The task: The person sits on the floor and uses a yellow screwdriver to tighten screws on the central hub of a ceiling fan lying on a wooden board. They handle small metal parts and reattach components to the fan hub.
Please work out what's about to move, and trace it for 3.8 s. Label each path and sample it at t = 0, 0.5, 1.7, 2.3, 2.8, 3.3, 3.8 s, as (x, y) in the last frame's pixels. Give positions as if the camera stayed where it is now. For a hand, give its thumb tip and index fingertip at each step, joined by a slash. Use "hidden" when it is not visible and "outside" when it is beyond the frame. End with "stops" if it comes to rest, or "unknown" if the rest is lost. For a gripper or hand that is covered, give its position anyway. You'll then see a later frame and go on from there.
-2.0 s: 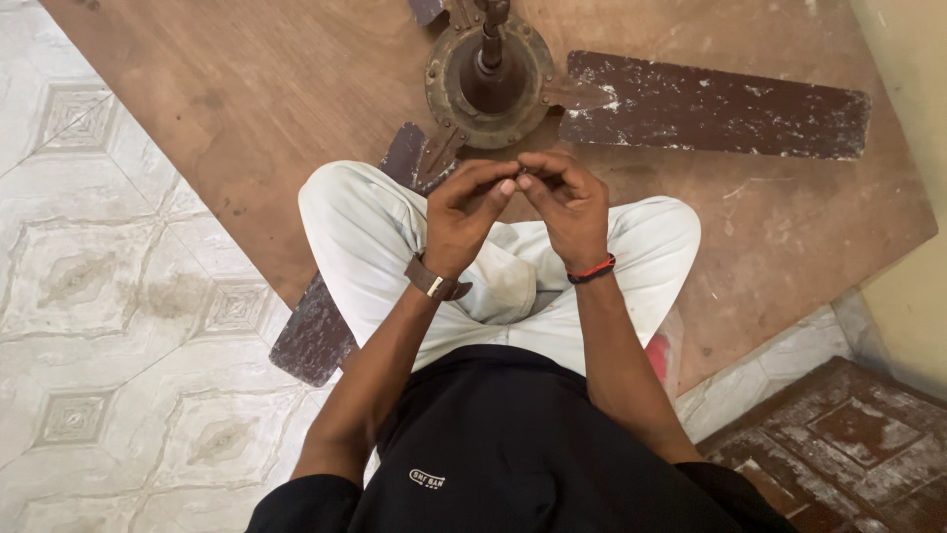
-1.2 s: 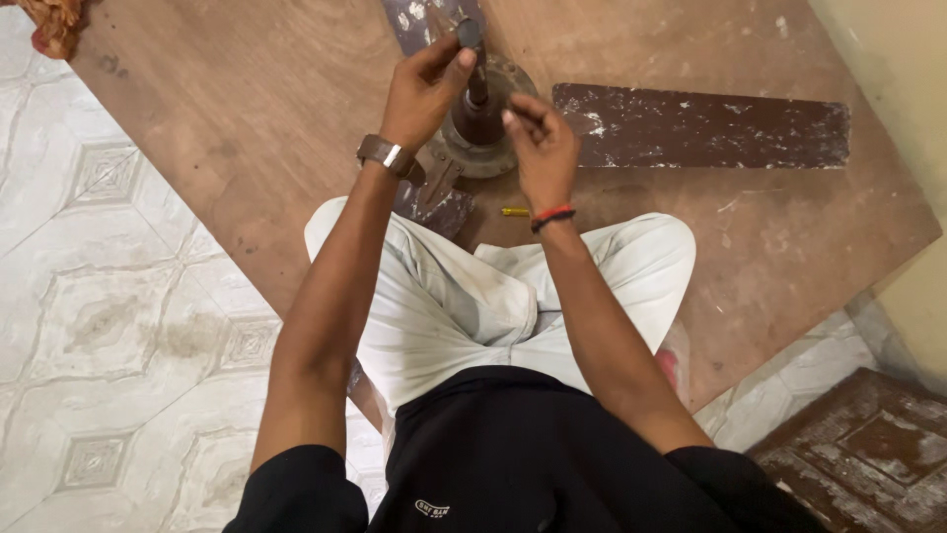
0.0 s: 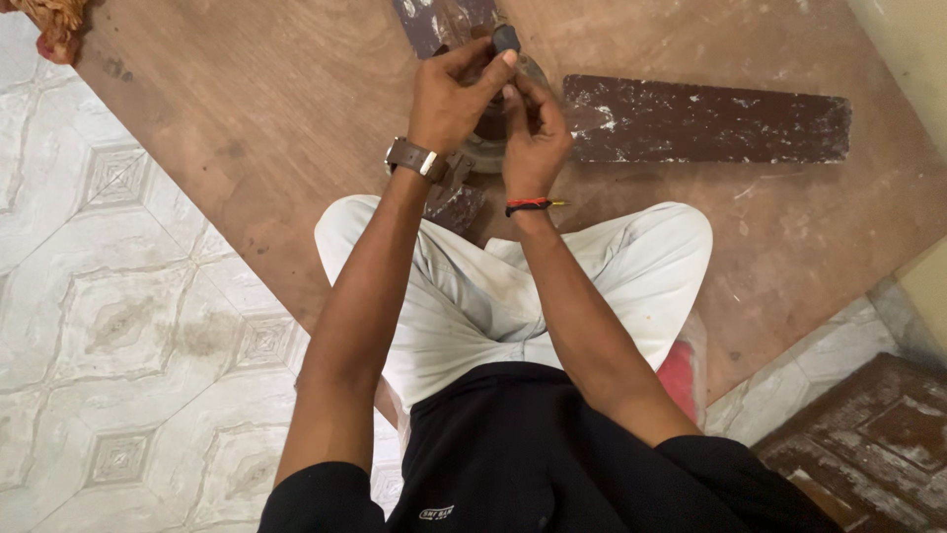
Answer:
right hand: (510, 90)/(515, 75) (511, 113)/(516, 97) (505, 122)/(523, 77) stops

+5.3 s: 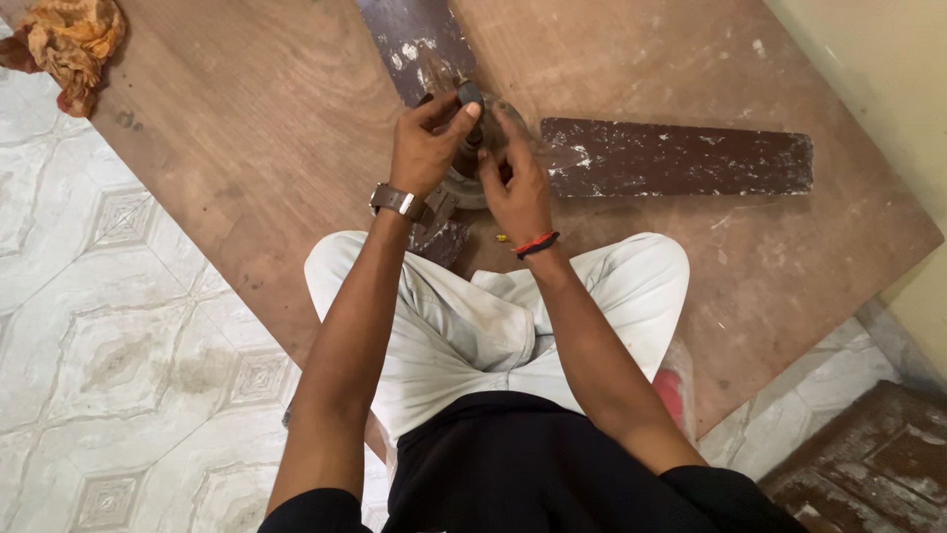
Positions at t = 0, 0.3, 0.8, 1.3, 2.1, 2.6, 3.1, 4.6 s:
right hand: (486, 157)/(501, 114) (479, 170)/(492, 128) (479, 174)/(492, 128) (478, 169)/(494, 129) (484, 129)/(496, 125) (484, 122)/(495, 120) (487, 120)/(497, 123) (496, 119)/(490, 133)

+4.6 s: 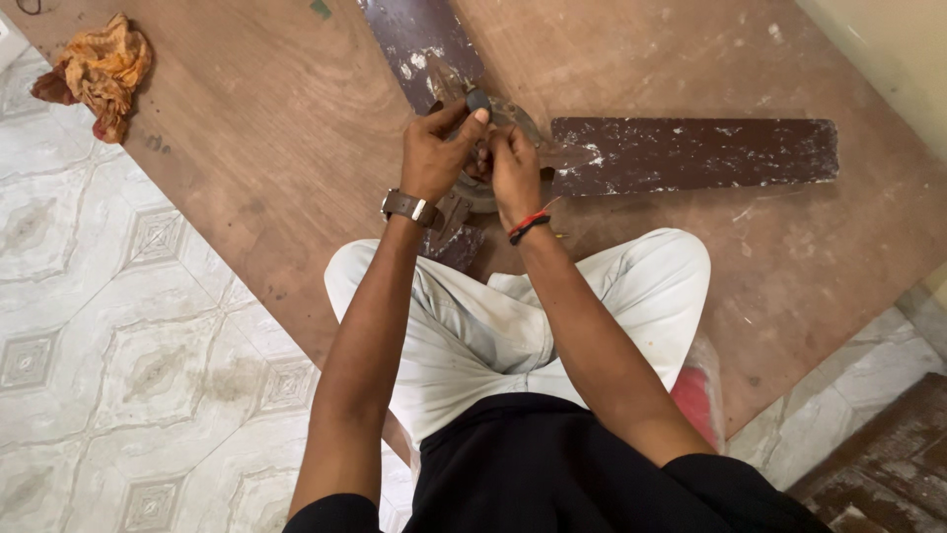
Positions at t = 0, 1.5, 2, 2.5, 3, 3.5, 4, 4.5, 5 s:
brown three-blade ceiling fan: (479, 157) (487, 176) (487, 176) (483, 158) (489, 144) (496, 137) (503, 133) (509, 107) (509, 107)
yellow screwdriver: hidden (530, 259) (538, 261) (633, 235) (646, 224) (648, 233) (635, 250) (582, 299) (562, 350)
left hand: (482, 112)/(474, 99) (485, 247)/(478, 230) (490, 267)/(468, 232) (486, 263)/(418, 210) (472, 257)/(424, 189) (463, 246)/(435, 175) (484, 236)/(458, 193) (534, 292)/(519, 261) (566, 313)/(546, 270)
right hand: (495, 128)/(490, 142) (536, 271)/(537, 251) (541, 259)/(548, 249) (638, 191)/(624, 202) (640, 185)/(633, 184) (638, 200)/(634, 201) (646, 207)/(633, 210) (588, 260)/(582, 254) (570, 300)/(568, 278)

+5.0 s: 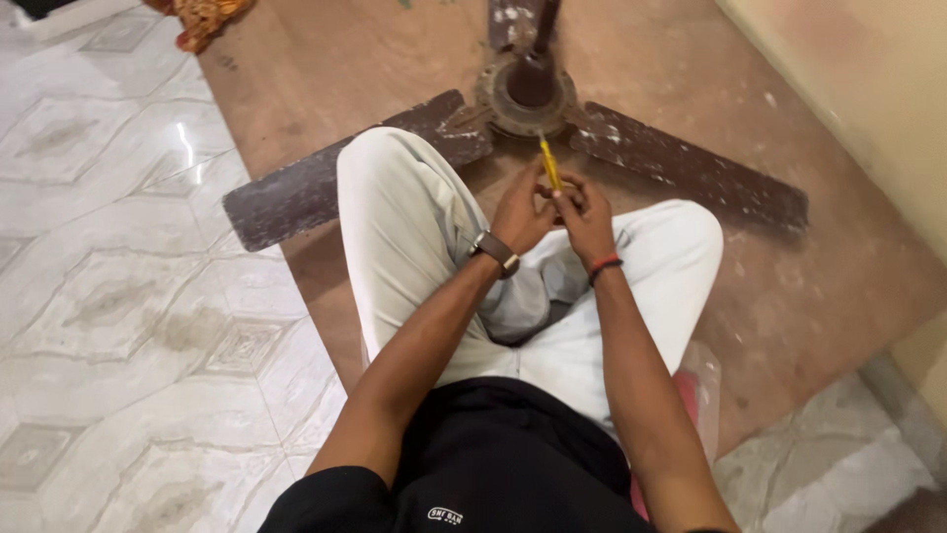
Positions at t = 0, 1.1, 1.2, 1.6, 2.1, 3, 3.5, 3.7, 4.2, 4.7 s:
yellow screwdriver: (550, 164) (568, 136) (554, 133) (544, 125) (544, 125) (544, 125) (562, 159) (563, 169) (554, 162) (569, 166)
left hand: (552, 205)/(541, 158) (508, 167)/(501, 160) (498, 158)/(491, 153) (480, 146)/(468, 149) (475, 123)/(518, 133) (566, 124)/(552, 105) (511, 151)/(505, 106) (511, 151)/(508, 104) (586, 2)/outside (563, 15)/outside
right hand: (558, 196)/(559, 178) (562, 179)/(566, 171) (554, 185)/(559, 173) (559, 179)/(560, 177) (641, 137)/(586, 116) (574, 127)/(535, 124) (544, 201)/(552, 190) (544, 206)/(552, 195) (545, 194)/(549, 185) (578, 166)/(566, 175)

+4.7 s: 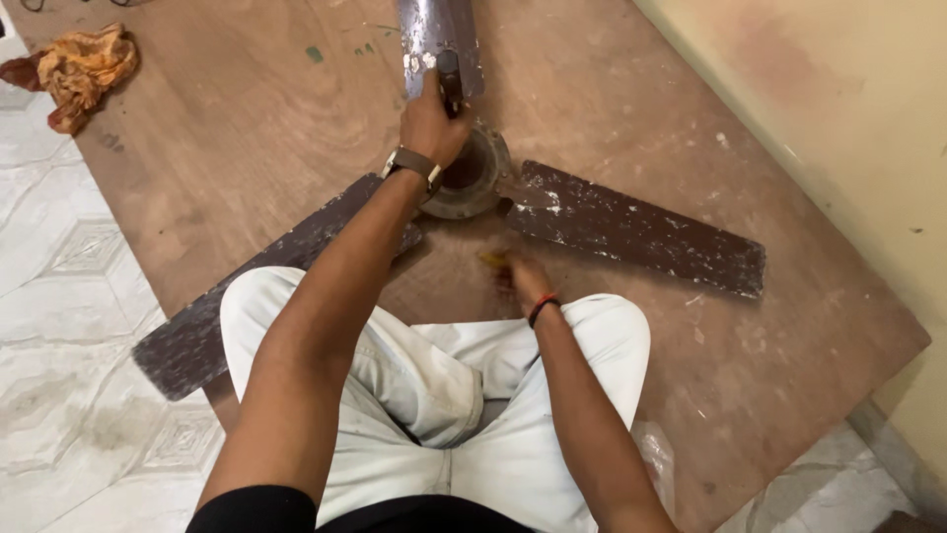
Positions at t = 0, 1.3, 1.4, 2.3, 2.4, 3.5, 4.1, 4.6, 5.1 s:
brown three-blade ceiling fan: (460, 169) (459, 182) (457, 184) (450, 180) (453, 181) (432, 172) (427, 179) (418, 168) (418, 168)
yellow screwdriver: (494, 262) (549, 256) (548, 258) (551, 256) (554, 257) (539, 245) (541, 248) (490, 250) (381, 206)
left hand: (464, 105)/(437, 64) (452, 115)/(432, 101) (449, 113)/(431, 102) (256, 208)/(250, 201) (190, 239)/(192, 233) (207, 318)/(204, 320) (201, 322)/(199, 325) (207, 327)/(196, 318) (263, 388)/(211, 320)
right hand: (508, 251)/(496, 258) (568, 242)/(553, 249) (567, 245)/(552, 251) (569, 241)/(558, 249) (574, 240)/(561, 251) (569, 231)/(556, 241) (569, 232)/(556, 242) (522, 250)/(516, 246) (412, 197)/(404, 189)

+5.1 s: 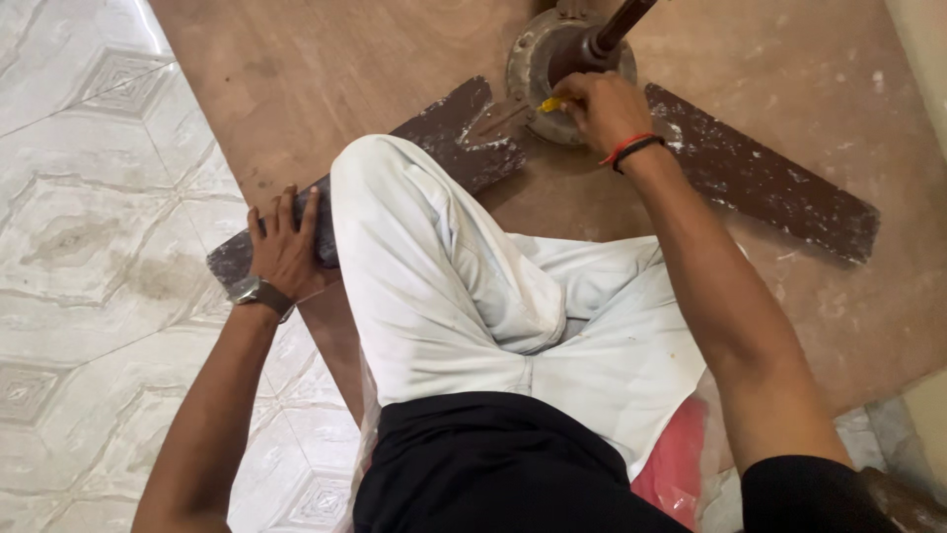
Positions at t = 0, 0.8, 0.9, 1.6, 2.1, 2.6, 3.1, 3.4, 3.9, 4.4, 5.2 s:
yellow screwdriver: (552, 105) (537, 105) (535, 105) (538, 103) (540, 102) (536, 86) (535, 86) (535, 85) (527, 90) (566, 112) (632, 150)
right hand: (567, 104)/(560, 92) (535, 94)/(552, 90) (534, 91)/(558, 92) (544, 95)/(556, 87) (543, 90)/(555, 80) (538, 78)/(551, 72) (539, 79)/(551, 69) (536, 79)/(552, 71) (533, 75)/(550, 59) (527, 84)/(543, 75) (634, 152)/(644, 140)

